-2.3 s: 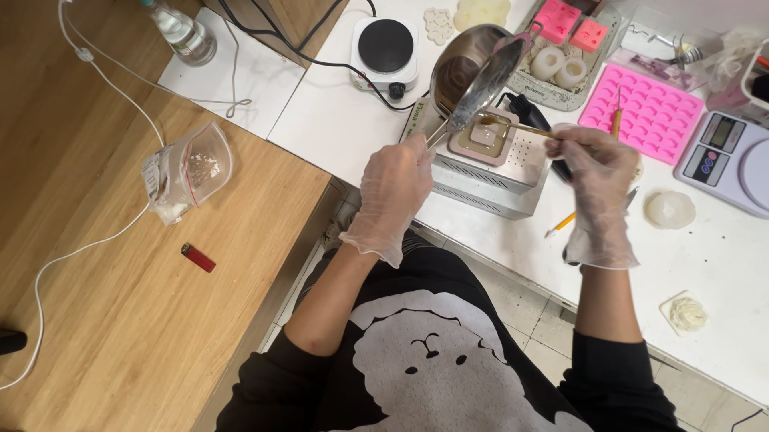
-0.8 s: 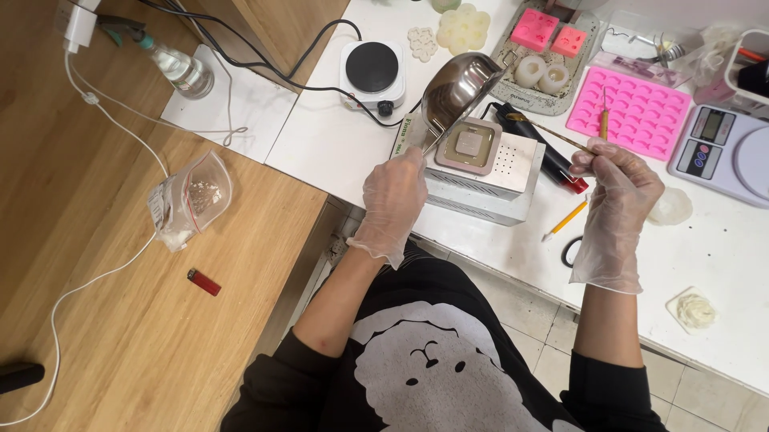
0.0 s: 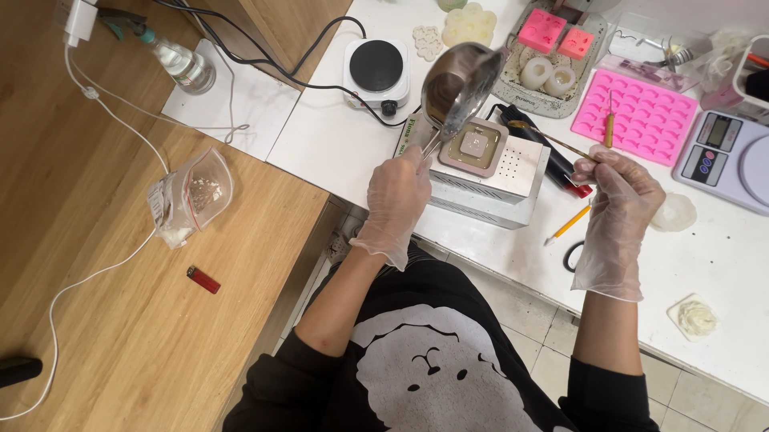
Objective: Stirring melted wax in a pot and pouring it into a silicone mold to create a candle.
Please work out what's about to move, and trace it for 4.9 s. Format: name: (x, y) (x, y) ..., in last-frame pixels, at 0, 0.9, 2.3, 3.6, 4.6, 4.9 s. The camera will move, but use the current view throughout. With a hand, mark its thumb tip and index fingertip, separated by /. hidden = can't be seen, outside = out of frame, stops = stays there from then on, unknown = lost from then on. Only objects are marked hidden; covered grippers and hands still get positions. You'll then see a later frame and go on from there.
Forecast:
stainless steel melting pot: (460, 84) (370, 44) (373, 25) stops
long gold stirring spoon: (555, 139) (510, 68) (391, 34) stops
left hand: (428, 160)/(419, 166) (359, 97)/(353, 104) (326, 137)/(312, 130) (459, 194)/(452, 159) (459, 191)/(454, 159) (412, 183)/(413, 167)
right hand: (601, 165)/(597, 155) (576, 67)/(559, 72) (642, 87)/(626, 88) (587, 126)/(584, 128) (547, 119)/(536, 121) (599, 86)/(597, 83)

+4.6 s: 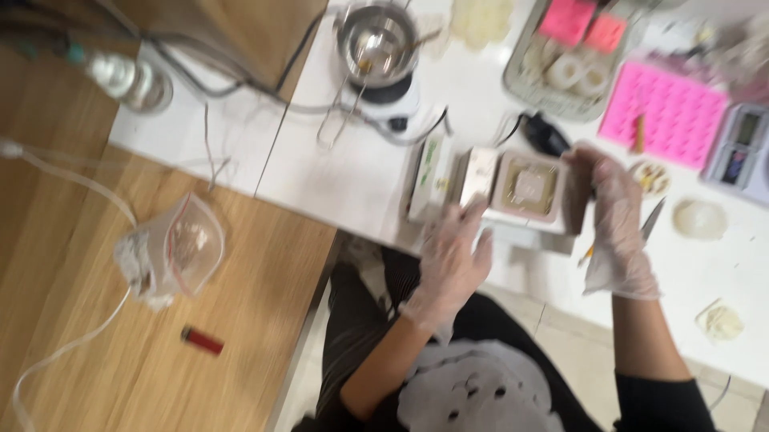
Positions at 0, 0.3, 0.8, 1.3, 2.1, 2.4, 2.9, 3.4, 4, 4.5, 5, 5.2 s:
left hand: (490, 238)/(483, 201) (437, 237)/(436, 216) (364, 275)/(365, 262) (378, 266)/(379, 254) (384, 270)/(384, 259) (395, 272)/(396, 263) (392, 292)/(395, 281) (387, 296)/(390, 286) (388, 294)/(391, 283) (390, 210)/(406, 153) (406, 105)/(433, 59) (433, 163)/(429, 164)
right hand: (607, 165)/(580, 152) (663, 113)/(649, 100) (623, 48)/(603, 44) (603, 45)/(579, 43) (625, 139)/(625, 119) (611, 193)/(611, 176) (627, 205)/(628, 185) (632, 216)/(638, 198) (621, 251)/(625, 242) (589, 247)/(594, 246) (615, 266)/(614, 256) (611, 263)/(610, 250)

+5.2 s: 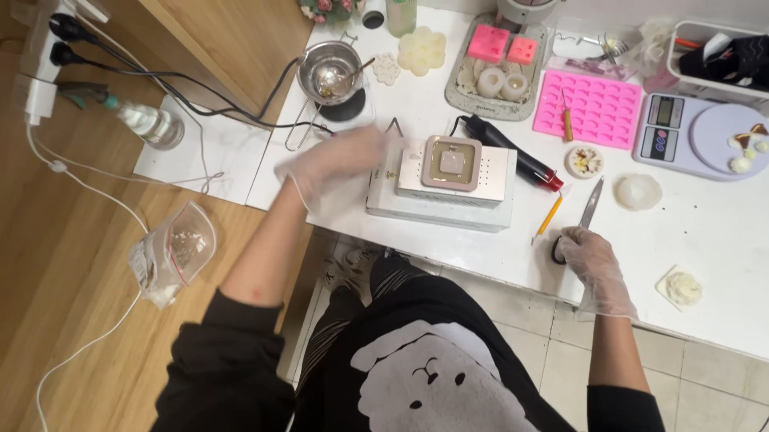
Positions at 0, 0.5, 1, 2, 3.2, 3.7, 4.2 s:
black heat gun with red nozzle: (513, 154) (513, 154) (507, 152) (489, 64) (230, 177) (190, 172) (210, 176)
clear zip bag: (172, 251) (172, 251) (172, 251) (172, 251) (172, 251) (148, 253) (151, 252)
left hand: (380, 152)/(381, 157) (387, 193)/(405, 193) (331, 251)/(345, 242) (304, 201)/(312, 190) (214, 183)/(183, 165) (209, 184)/(190, 174) (202, 254)/(157, 235)
right hand: (565, 242)/(565, 233) (562, 216)/(570, 214) (536, 190)/(538, 165) (550, 91)/(545, 53) (237, 202)/(255, 202) (221, 220)/(229, 201) (470, 270)/(464, 264)

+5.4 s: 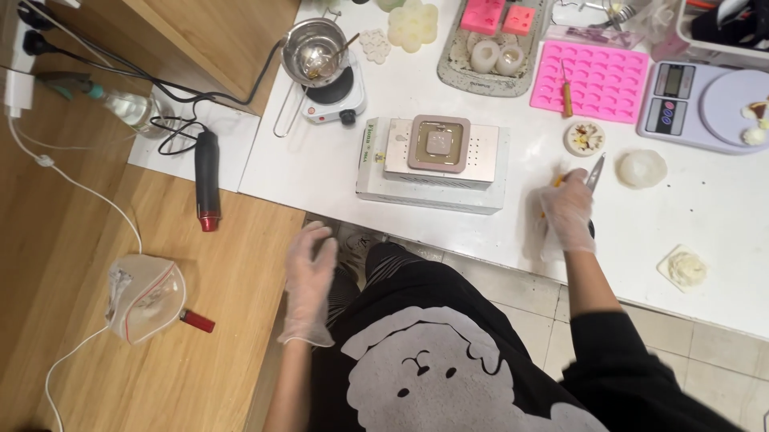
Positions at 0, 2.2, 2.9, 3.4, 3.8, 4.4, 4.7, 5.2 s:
yellow-handled sculpting tool: (558, 182) (501, 415) (504, 299) (507, 184) (539, 197) (577, 213) (614, 189) (416, 162)
Fiona heating plate machine with square mold on top: (433, 162) (433, 162) (433, 162) (429, 169) (440, 173) (476, 183) (479, 177) (479, 177)
left hand: (330, 242)/(325, 233) (257, 214)/(265, 206) (341, 159)/(347, 167) (362, 164)/(363, 168) (378, 167)/(378, 173) (414, 166)/(414, 171) (396, 170)/(397, 178) (342, 174)/(345, 182)
right hand: (554, 191)/(578, 178) (482, 422)/(489, 415) (546, 427)/(545, 424) (492, 181)/(491, 192) (505, 174)/(496, 183) (569, 206)/(565, 203) (609, 193)/(592, 202) (420, 157)/(422, 156)

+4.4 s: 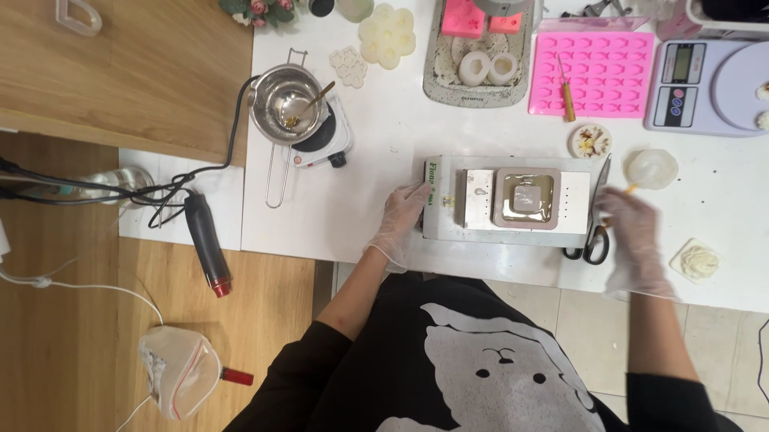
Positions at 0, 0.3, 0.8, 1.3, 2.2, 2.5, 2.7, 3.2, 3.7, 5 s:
stainless steel melting pot: (288, 103) (288, 103) (288, 103) (288, 103) (288, 103) (288, 103) (288, 103) (290, 95) (292, 93) (260, 92)
yellow-handled sculpting tool: (619, 204) (692, 217) (446, 215) (388, 176) (385, 174) (366, 143) (337, 126) (317, 134) (327, 137) (624, 261)
Fiona heating plate machine with square mold on top: (507, 200) (489, 190) stops
left hand: (428, 186)/(425, 184) (410, 197)/(409, 199) (350, 214)/(353, 216) (365, 194)/(364, 168) (358, 182)/(357, 161) (334, 202)/(340, 193) (271, 199)/(290, 196) (281, 159)/(315, 178) (277, 155)/(304, 174) (406, 190)/(382, 152)
right hand: (610, 200)/(602, 192) (687, 223)/(666, 235) (452, 211)/(454, 208) (384, 170)/(389, 168) (383, 165)/(384, 173) (360, 140)/(363, 137) (331, 125)/(329, 118) (311, 135)/(310, 132) (324, 140)/(325, 136) (621, 268)/(625, 222)

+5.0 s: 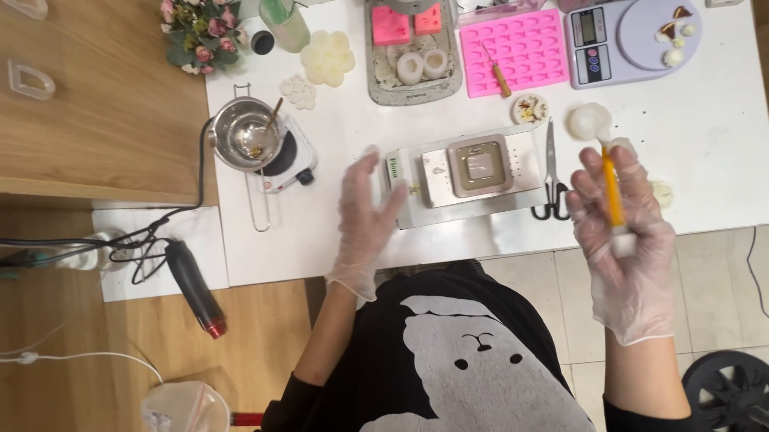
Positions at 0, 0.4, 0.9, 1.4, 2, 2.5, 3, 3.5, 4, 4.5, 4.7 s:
stainless steel melting pot: (248, 133) (248, 133) (248, 133) (248, 133) (248, 133) (248, 133) (248, 133) (248, 133) (248, 133) (266, 132) (269, 132)
yellow-handled sculpting tool: (612, 190) (644, 170) (570, 201) (455, 236) (444, 219) (443, 216) (441, 215) (444, 219) (358, 178) (289, 177) (287, 177)
left hand: (400, 181)/(370, 152) (452, 207)/(422, 164) (446, 206)/(424, 168) (427, 190)/(422, 140) (425, 186)/(426, 145) (424, 187)/(427, 145) (423, 188)/(426, 145) (412, 189)/(415, 141) (261, 186)/(243, 173) (260, 175)/(297, 179) (268, 174)/(302, 182)
right hand: (611, 195)/(604, 156) (675, 160)/(621, 162) (566, 199)/(562, 195) (448, 236)/(450, 232) (441, 217)/(446, 214) (441, 213)/(446, 215) (440, 212)/(444, 215) (437, 213)/(439, 211) (349, 183)/(345, 170) (288, 188)/(274, 171) (290, 188)/(275, 173)

